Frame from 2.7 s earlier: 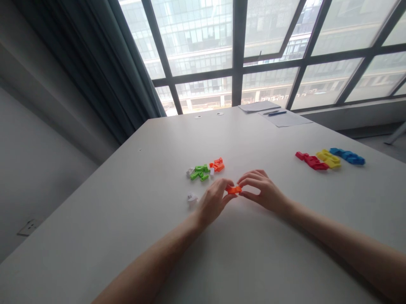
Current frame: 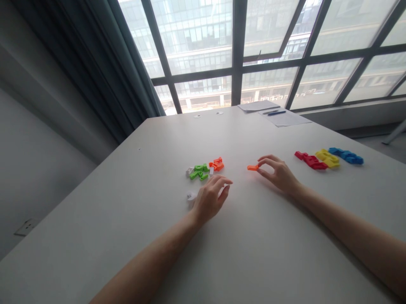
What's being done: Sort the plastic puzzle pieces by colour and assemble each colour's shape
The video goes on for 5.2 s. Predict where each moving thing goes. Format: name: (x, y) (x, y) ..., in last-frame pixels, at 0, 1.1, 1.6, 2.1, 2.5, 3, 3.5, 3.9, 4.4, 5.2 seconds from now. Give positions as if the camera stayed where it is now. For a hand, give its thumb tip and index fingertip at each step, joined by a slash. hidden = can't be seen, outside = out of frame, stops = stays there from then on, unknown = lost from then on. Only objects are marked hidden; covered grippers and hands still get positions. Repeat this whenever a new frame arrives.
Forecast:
orange plastic puzzle piece: (219, 167) (219, 167) (219, 167) (227, 169) (235, 182) (237, 180) (240, 180) (240, 179) (243, 182) (244, 181)
left hand: (227, 187)/(232, 185) (224, 189)/(227, 179) (225, 185)/(223, 170) (231, 179)/(234, 172) (238, 183)/(233, 169) (239, 182)/(239, 167) (243, 184)/(244, 170) (243, 184)/(244, 169) (246, 187)/(250, 173) (246, 188)/(246, 175)
right hand: (257, 169)/(258, 169) (258, 171)/(255, 167) (260, 171)/(254, 163) (260, 171)/(255, 163) (260, 172)/(254, 163) (255, 169)/(253, 164) (249, 178)/(247, 179) (247, 181)/(246, 183) (248, 177)/(245, 178) (249, 176)/(248, 178)

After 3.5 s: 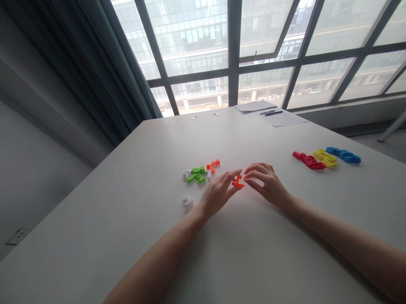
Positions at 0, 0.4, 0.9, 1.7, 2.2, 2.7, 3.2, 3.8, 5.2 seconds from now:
orange plastic puzzle piece: (238, 183) (238, 182) (240, 185) (241, 185) (240, 187) (240, 181) (239, 181) (238, 180) (258, 162)
left hand: (241, 188)/(242, 173) (240, 187)/(241, 172) (243, 191)/(248, 176) (244, 191)/(243, 178) (245, 191)/(234, 184) (242, 188)/(241, 180) (240, 186)/(242, 180) (240, 185)/(238, 175) (218, 177)/(217, 169)
right hand: (247, 181)/(245, 182) (245, 184)/(244, 186) (245, 180)/(243, 181) (247, 179)/(246, 181) (246, 181)/(245, 183) (248, 179)/(245, 180) (246, 180)/(244, 175) (245, 181)/(244, 178) (262, 162)/(264, 161)

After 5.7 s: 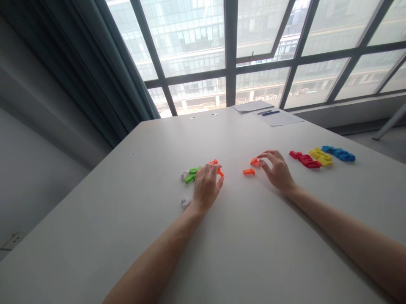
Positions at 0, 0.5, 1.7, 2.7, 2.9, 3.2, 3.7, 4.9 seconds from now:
orange plastic puzzle piece: (220, 172) (231, 176) (237, 183) (238, 181) (237, 180) (236, 179) (252, 161) (248, 167)
left hand: (220, 176)/(222, 168) (233, 182)/(231, 170) (240, 191)/(240, 178) (237, 186)/(239, 178) (234, 184)/(238, 178) (233, 183)/(237, 176) (222, 180)/(223, 168) (224, 180)/(222, 167)
right hand: (260, 160)/(258, 159) (246, 177)/(242, 175) (239, 186)/(235, 187) (240, 183)/(240, 181) (240, 182)/(239, 181) (240, 182)/(240, 180) (253, 162)/(254, 161) (253, 167)/(249, 167)

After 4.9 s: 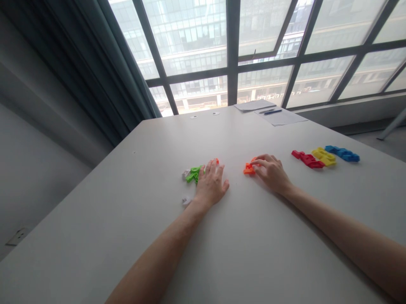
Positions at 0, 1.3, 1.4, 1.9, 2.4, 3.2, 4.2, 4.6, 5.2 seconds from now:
orange plastic puzzle piece: (216, 162) (221, 167) (223, 168) (240, 177) (242, 180) (241, 179) (242, 180) (248, 179) (246, 184)
left hand: (225, 179)/(223, 166) (223, 175)/(224, 174) (224, 175)/(225, 175) (235, 182)/(237, 184) (239, 186)/(238, 186) (239, 185)/(238, 182) (238, 185)/(237, 183) (232, 181)/(235, 180) (229, 181)/(233, 180)
right hand: (255, 166)/(251, 167) (254, 168)/(249, 169) (253, 168)/(249, 169) (245, 183)/(242, 180) (245, 182)/(242, 177) (246, 182)/(244, 179) (247, 182)/(243, 178) (253, 179)/(248, 176) (251, 185)/(248, 181)

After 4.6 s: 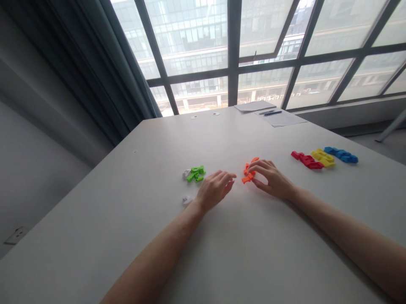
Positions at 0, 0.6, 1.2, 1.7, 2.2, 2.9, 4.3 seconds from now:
orange plastic puzzle piece: (255, 160) (255, 160) hidden hidden hidden (251, 163) (243, 169)
left hand: (232, 181)/(235, 180) (229, 181)/(233, 180) (234, 184)/(237, 183) (234, 186)/(238, 183) (234, 186)/(238, 183) (236, 187)/(239, 181) (238, 188)/(241, 176)
right hand: (253, 179)/(248, 176) (251, 185)/(248, 181) (255, 170)/(252, 166) (255, 172)/(251, 167) (251, 174)/(248, 171) (258, 168)/(251, 164) (252, 174)/(250, 172)

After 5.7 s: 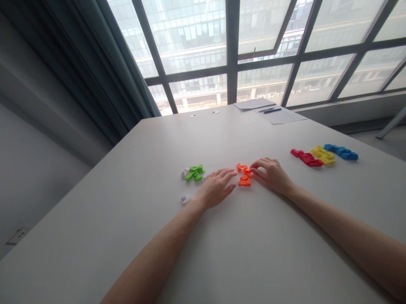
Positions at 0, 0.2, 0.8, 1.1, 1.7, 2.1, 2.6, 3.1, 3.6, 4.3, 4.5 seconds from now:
orange plastic puzzle piece: (246, 177) (246, 177) (246, 177) (246, 177) (247, 175) (248, 171) (248, 171) (248, 172) (248, 174) (259, 180) (259, 180)
orange plastic puzzle piece: (248, 171) (249, 171) (256, 163) (256, 166) (256, 166) (256, 166) (256, 166) (256, 166) hidden hidden hidden
right hand: (251, 169)/(252, 172) (251, 169)/(252, 172) (257, 162)/(261, 163) (256, 166)/(256, 163) (252, 174)/(252, 173) (250, 171)/(247, 167) (250, 172)/(245, 168) (259, 165)/(255, 160) (251, 173)/(252, 174) (250, 184)/(248, 182) (252, 180)/(251, 179)

